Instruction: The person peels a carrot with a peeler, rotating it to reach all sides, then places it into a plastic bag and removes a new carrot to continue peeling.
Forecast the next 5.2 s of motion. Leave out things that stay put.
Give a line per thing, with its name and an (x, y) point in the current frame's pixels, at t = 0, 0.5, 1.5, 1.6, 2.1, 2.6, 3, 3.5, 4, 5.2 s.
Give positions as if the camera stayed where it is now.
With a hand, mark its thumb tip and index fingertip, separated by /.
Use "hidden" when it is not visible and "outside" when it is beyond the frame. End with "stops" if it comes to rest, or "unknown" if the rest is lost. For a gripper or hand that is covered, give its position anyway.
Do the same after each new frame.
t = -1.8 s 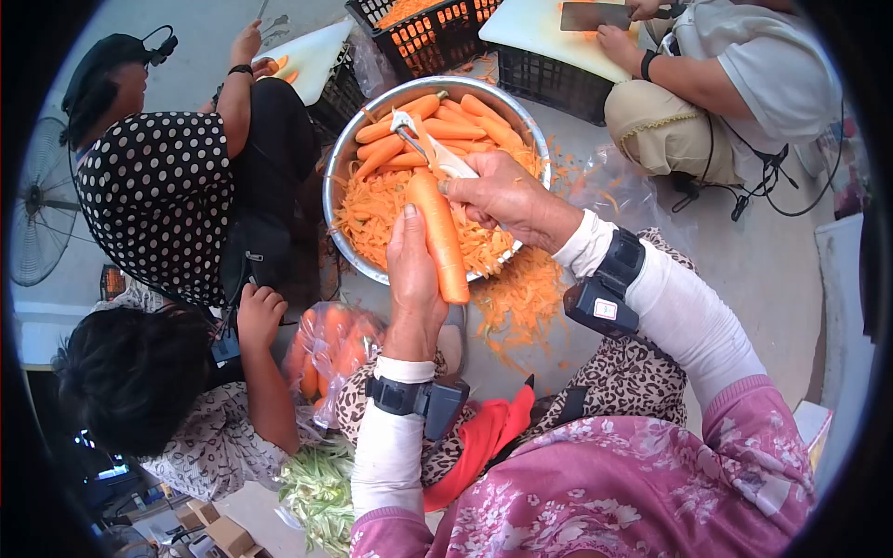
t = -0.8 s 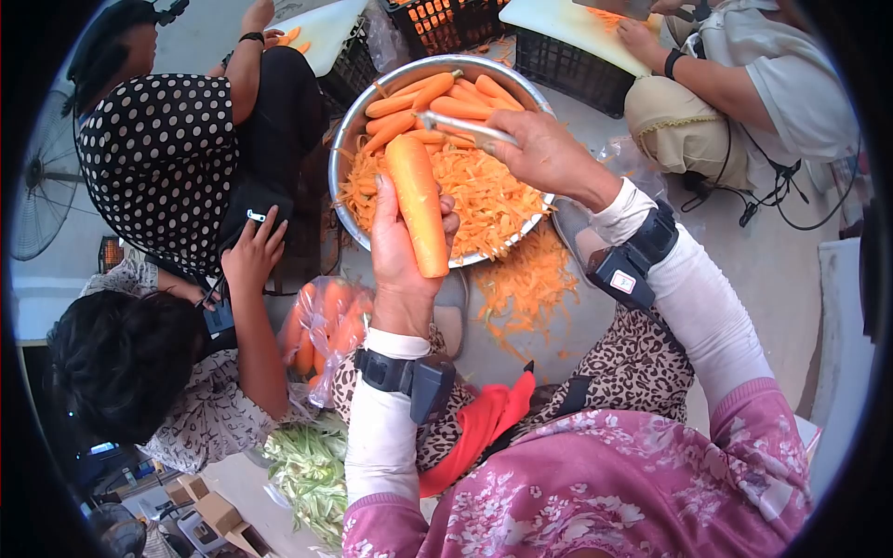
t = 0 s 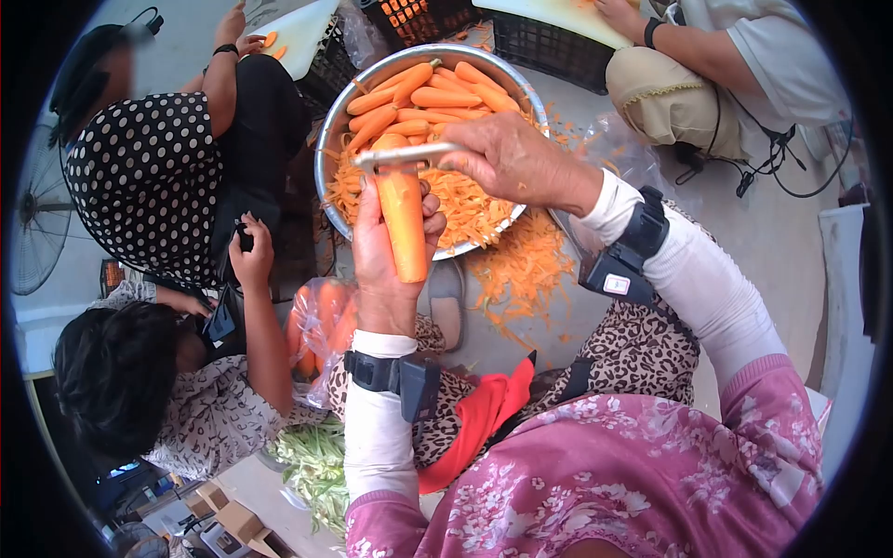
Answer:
metal vegetable peeler: (413, 153) (427, 120) (447, 118) (429, 112) (418, 151) (434, 114) (410, 207) (451, 96) (423, 196) (436, 117)
right hand: (448, 162)/(459, 156) (467, 132)/(470, 126) (476, 135)/(481, 129) (467, 129)/(469, 117) (468, 160)/(461, 140) (471, 138)/(474, 125) (463, 213)/(464, 200) (484, 119)/(492, 116) (479, 201)/(470, 192) (471, 135)/(484, 129)

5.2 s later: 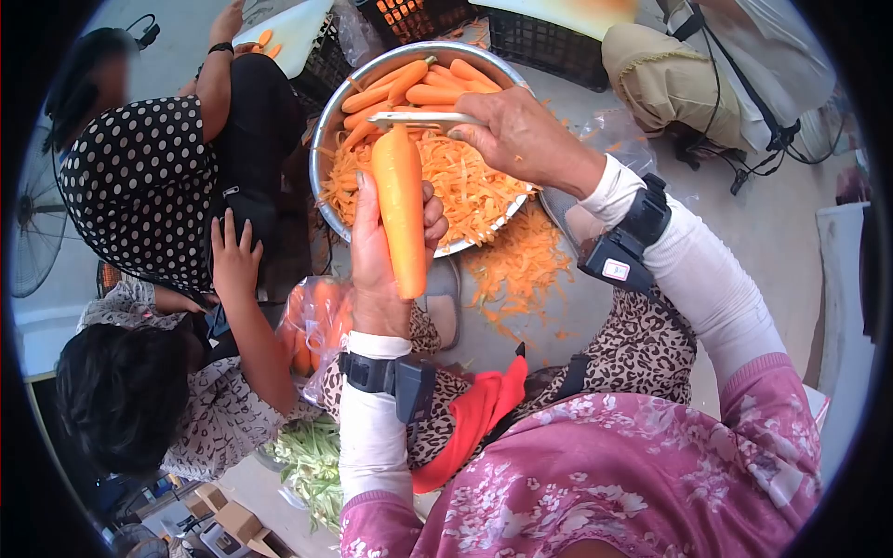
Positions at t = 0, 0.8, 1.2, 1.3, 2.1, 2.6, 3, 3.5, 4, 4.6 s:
large orange carrot: (402, 212) (407, 217) (403, 212) (400, 214) (385, 213) (380, 214) (394, 215) (392, 212) (392, 217) (389, 223)
metal vegetable peeler: (427, 119) (423, 137) (483, 115) (455, 92) (406, 129) (392, 196) (439, 94) (402, 197) (424, 107) (399, 162)
left hand: (358, 174)/(412, 173) (358, 178)/(416, 173) (352, 173)/(415, 167) (349, 176)/(408, 166) (336, 180)/(385, 168) (329, 184)/(378, 175) (340, 181)/(400, 170) (339, 186)/(390, 173) (341, 180)/(401, 168) (347, 183)/(396, 171)
right hand: (462, 136)/(476, 129) (465, 155)/(475, 149) (502, 125)/(512, 120) (484, 113)/(490, 109) (445, 138)/(445, 131) (437, 198)/(441, 182) (462, 110)/(469, 110) (451, 204)/(445, 187) (455, 130)/(464, 131) (448, 176)/(443, 163)

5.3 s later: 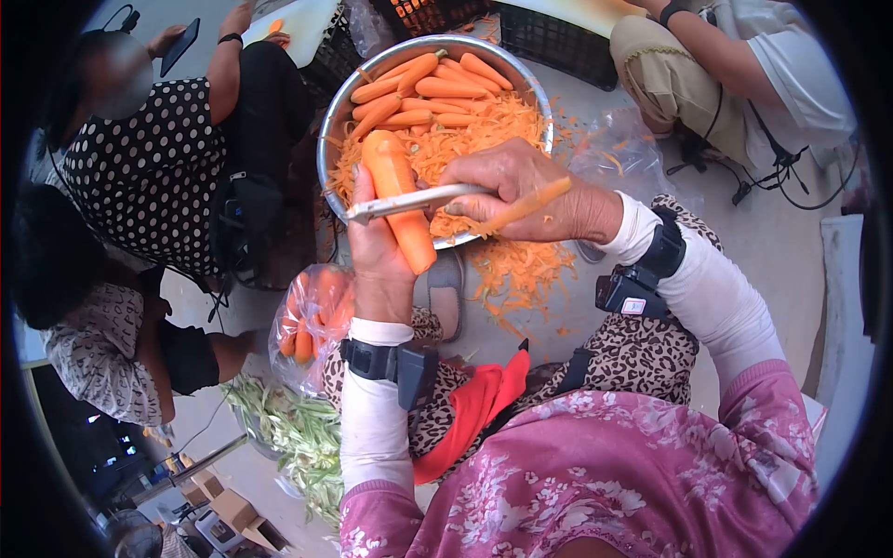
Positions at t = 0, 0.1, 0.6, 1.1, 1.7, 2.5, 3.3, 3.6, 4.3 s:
large orange carrot: (399, 201) (399, 202) (395, 203) (419, 206) (392, 205) (393, 203) (398, 202) (401, 204) (411, 200)
metal vegetable peeler: (410, 201) (411, 196) (412, 209) (468, 98) (406, 197) (407, 223) (409, 172) (414, 154) (412, 164)
left hand: (353, 169)/(396, 159) (351, 169)/(394, 158) (344, 171)/(398, 161) (372, 160)/(429, 158) (350, 165)/(398, 161) (343, 163)/(400, 153) (339, 168)/(405, 151) (355, 160)/(412, 153) (364, 164)/(414, 150)
right hand: (461, 209)/(453, 195) (462, 203)/(463, 190) (458, 215)/(453, 209) (487, 115)/(499, 110) (456, 204)/(442, 190) (462, 233)/(443, 219) (462, 180)/(450, 163) (462, 170)/(457, 152) (467, 180)/(459, 162)

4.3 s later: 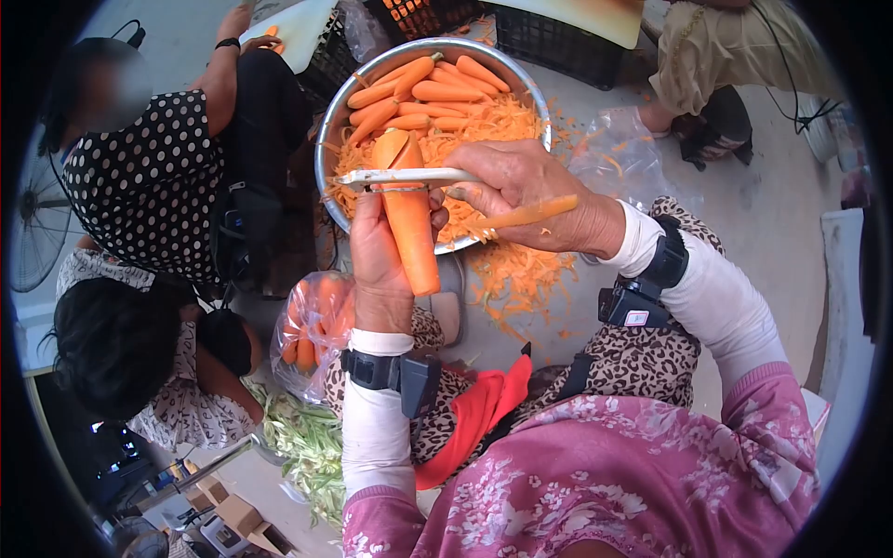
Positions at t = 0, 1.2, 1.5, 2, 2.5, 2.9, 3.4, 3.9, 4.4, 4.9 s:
large orange carrot: (407, 211) (392, 214) (391, 212) (387, 211) (398, 215) (392, 215) (396, 216) (390, 218) (402, 220) (404, 219)
metal vegetable peeler: (406, 177) (411, 190) (404, 252) (410, 206) (473, 79) (410, 213) (448, 124) (408, 249) (451, 91) (433, 124)
left hand: (359, 176)/(408, 161) (339, 175)/(398, 156) (341, 171)/(403, 167) (341, 170)/(397, 160) (353, 169)/(407, 160) (343, 172)/(400, 167) (353, 174)/(401, 162) (345, 172)/(399, 171) (356, 173)/(409, 160) (358, 172)/(412, 169)
right hand: (461, 192)/(454, 173) (465, 206)/(459, 194) (464, 250)/(441, 229) (473, 205)/(455, 197) (486, 114)/(488, 105) (460, 223)/(455, 210) (476, 142)/(481, 133) (466, 249)/(446, 239) (482, 112)/(486, 108) (472, 140)/(474, 127)

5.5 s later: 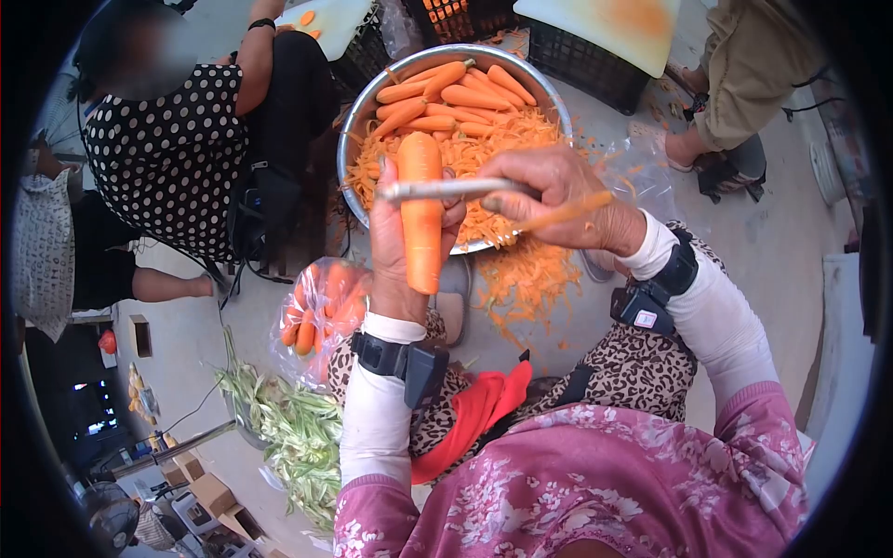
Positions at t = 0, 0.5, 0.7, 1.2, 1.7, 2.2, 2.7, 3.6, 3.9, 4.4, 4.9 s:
large orange carrot: (421, 212) (437, 219) (429, 216) (438, 217) (422, 177) (459, 142) (496, 200) (480, 189) (474, 194) (437, 177) (428, 176)
metal vegetable peeler: (444, 188) (496, 108) (501, 87) (485, 117) (463, 171) (525, 88) (500, 91) (492, 85) (485, 79) (499, 65) (438, 178)
left hand: (379, 157)/(434, 157) (405, 160)/(465, 173) (386, 159)/(445, 167) (397, 158)/(452, 165) (364, 159)/(370, 140) (402, 157)/(421, 142) (461, 180)/(510, 188) (439, 164)/(443, 156) (456, 166)/(489, 175) (412, 166)/(439, 161) (396, 169)/(429, 158)
right hand: (494, 203)/(484, 190) (513, 118)/(520, 113) (522, 110)/(529, 108) (514, 136)/(513, 126) (481, 177)/(466, 187) (532, 83)/(510, 102) (507, 107)/(500, 119) (491, 103)/(489, 110) (482, 104)/(480, 112) (538, 109)/(535, 99) (478, 192)/(481, 183)

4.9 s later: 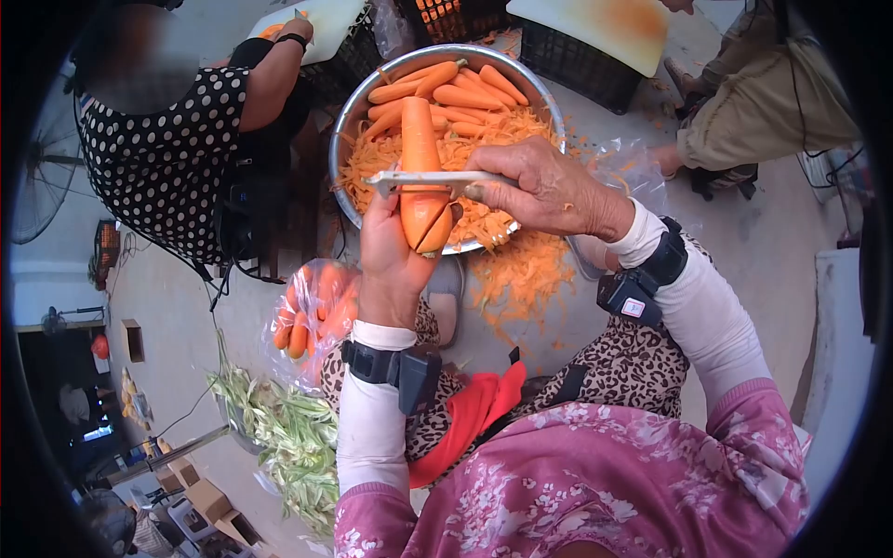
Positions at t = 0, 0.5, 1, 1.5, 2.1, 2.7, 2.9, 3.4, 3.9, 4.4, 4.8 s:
large orange carrot: (421, 177) (422, 181) (421, 181) (444, 185) (431, 188) (427, 184) (447, 191) (422, 184) (443, 187) (450, 191) (431, 188)
metal vegetable peeler: (433, 180) (439, 136) (444, 154) (513, 79) (458, 135) (448, 179) (488, 101) (446, 202) (510, 72) (488, 103) (457, 180)
left hand: (389, 170)/(422, 160) (393, 172)/(428, 161) (384, 173)/(428, 166) (410, 170)/(451, 160) (396, 174)/(436, 167) (392, 173)/(433, 164) (412, 176)/(451, 167) (387, 173)/(424, 161) (414, 172)/(444, 158) (424, 179)/(446, 159) (391, 169)/(435, 159)
right hand: (473, 194)/(475, 185) (476, 153)/(484, 145) (482, 162)/(483, 161) (528, 97)/(534, 99) (493, 158)/(498, 151) (492, 186)/(490, 175) (512, 113)/(515, 105) (500, 214)/(495, 203) (532, 91)/(536, 87) (515, 118)/(523, 114) (497, 187)/(496, 183)

